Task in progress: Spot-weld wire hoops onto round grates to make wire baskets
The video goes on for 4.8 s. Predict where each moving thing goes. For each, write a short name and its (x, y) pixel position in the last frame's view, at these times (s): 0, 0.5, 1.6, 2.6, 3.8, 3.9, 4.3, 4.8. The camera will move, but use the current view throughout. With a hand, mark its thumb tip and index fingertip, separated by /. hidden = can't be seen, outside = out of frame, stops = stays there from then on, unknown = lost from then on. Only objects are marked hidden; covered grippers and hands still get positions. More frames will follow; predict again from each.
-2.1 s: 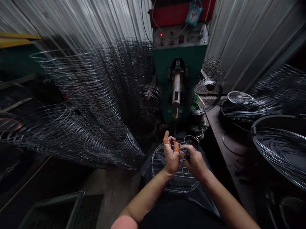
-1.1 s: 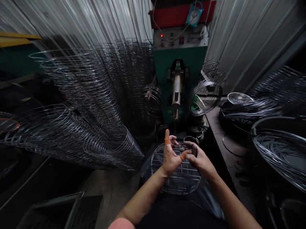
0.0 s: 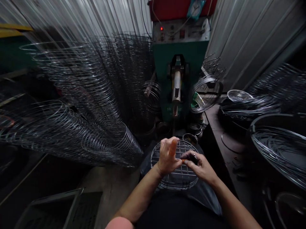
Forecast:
round wire grate basket: (175, 165) (175, 165) (175, 165) (175, 165) (175, 165) (175, 165) (175, 165) (180, 162)
bunch of short wire pieces: (192, 158) (193, 160) (192, 159) (188, 160) (189, 157) (189, 156) (213, 149) (212, 155)
left hand: (185, 157)/(176, 139) (182, 157)/(181, 142) (180, 145)/(172, 128) unknown
right hand: (184, 160)/(182, 160) (186, 162)/(185, 161) (186, 153)/(185, 154) (184, 159)/(179, 155) (183, 155)/(182, 157) (183, 154)/(183, 156) (211, 148)/(211, 146) (213, 153)/(212, 151)

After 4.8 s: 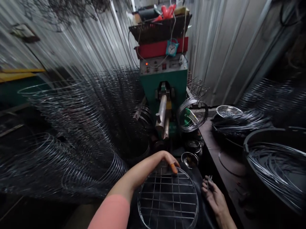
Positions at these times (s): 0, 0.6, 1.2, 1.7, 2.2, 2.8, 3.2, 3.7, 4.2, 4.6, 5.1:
round wire grate basket: (168, 198) (155, 227) outside outside (147, 178) (158, 161) (158, 155) (157, 150) (156, 146) (157, 142) (157, 143)
bunch of short wire pieces: (208, 183) (247, 193) outside outside (203, 196) (169, 162) (167, 158) (166, 150) (166, 142) (172, 138) (190, 169)
left hand: (176, 174)/(180, 174) (157, 204)/(176, 180) outside/(152, 193) outside/(136, 204) (156, 181)/(153, 151) (161, 170)/(161, 145) (160, 166)/(160, 142) (159, 158)/(159, 136) (161, 150)/(159, 132) (160, 145)/(157, 128) (161, 144)/(157, 128)
right hand: (208, 179)/(208, 176) (246, 180)/(251, 185) outside outside/(206, 219) (197, 203)/(196, 192) (166, 164)/(164, 163) (166, 160)/(162, 160) (163, 151)/(162, 152) (165, 145)/(162, 144) (169, 137)/(170, 139) (189, 164)/(189, 161)

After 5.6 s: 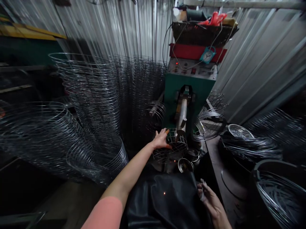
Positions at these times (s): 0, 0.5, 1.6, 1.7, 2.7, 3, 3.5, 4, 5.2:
round wire grate basket: (171, 146) (170, 143) (176, 161) (176, 160) (174, 153) (172, 151) (173, 145) (175, 157) hidden
bunch of short wire pieces: (203, 190) (196, 193) (179, 165) (178, 164) (179, 151) (179, 148) (197, 187) (201, 201) (201, 219)
left hand: (171, 149)/(169, 129) (162, 152)/(155, 135) (172, 168)/(173, 147) (172, 167)/(173, 146) (171, 155)/(171, 138) (170, 151)/(171, 135) (170, 143)/(169, 131) (170, 159)/(170, 141) unknown
right hand: (202, 184)/(201, 180) (194, 191)/(193, 190) (178, 167)/(175, 163) (177, 165)/(174, 164) (177, 153)/(176, 152) (178, 150)/(177, 147) (196, 185)/(196, 182) (201, 197)/(199, 194) (198, 219)/(194, 213)

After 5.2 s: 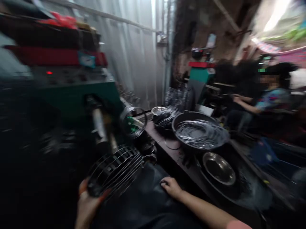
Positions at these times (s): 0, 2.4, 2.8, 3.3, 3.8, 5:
round wire grate basket: hidden (113, 162) (113, 159) (108, 157) (108, 156) (113, 171)
bunch of short wire pieces: (164, 183) (117, 158) (135, 164) (146, 165) (153, 174) (121, 168)
right hand: (163, 185)/(160, 185) (116, 159)/(114, 158) (134, 161)/(134, 161) (144, 164)/(143, 164) (152, 176)/(150, 175) (122, 170)/(115, 173)

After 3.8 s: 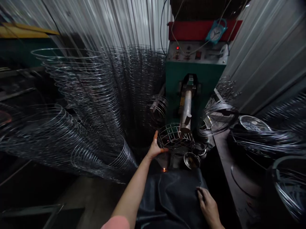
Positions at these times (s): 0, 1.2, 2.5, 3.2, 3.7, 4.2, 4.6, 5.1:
round wire grate basket: (175, 139) (174, 157) (175, 147) (174, 141) (173, 146) (174, 163) (174, 166) (177, 169)
bunch of short wire pieces: (199, 192) (181, 161) (194, 170) (202, 184) (202, 187) (185, 170) (183, 172) (184, 178)
left hand: (168, 150)/(157, 131) (173, 164)/(174, 142) (176, 150)/(172, 132) (170, 152)/(163, 127) (166, 151)/(159, 136) (171, 174)/(177, 150) (171, 176)/(178, 152) (172, 182)/(180, 154)
right hand: (198, 193)/(196, 188) (181, 164)/(175, 161) (190, 165)/(189, 164) (202, 180)/(200, 176) (200, 184)/(199, 183) (183, 173)/(179, 172) (181, 176)/(177, 170) (184, 180)/(179, 176)

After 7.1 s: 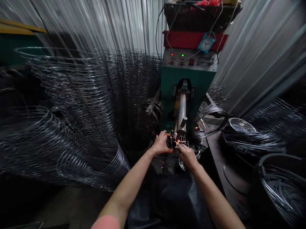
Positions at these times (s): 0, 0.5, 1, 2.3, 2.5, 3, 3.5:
round wire grate basket: (171, 149) (171, 143) (171, 142) (177, 161) (177, 159) (176, 155) (173, 151)
bunch of short wire pieces: (179, 147) (184, 142) (199, 184) (179, 166) (179, 165) (177, 155) (178, 149)
left hand: (173, 152)/(172, 135) (174, 145)/(171, 130) (163, 153)/(157, 131) (172, 169)/(174, 151) (172, 168)/(174, 149) (172, 157)/(173, 142) (173, 150)/(173, 137)
right hand: (177, 150)/(174, 149) (182, 142)/(180, 142) (199, 183)/(195, 180) (178, 169)/(174, 164) (179, 167)/(175, 166) (177, 156)/(175, 156) (177, 148)/(175, 148)

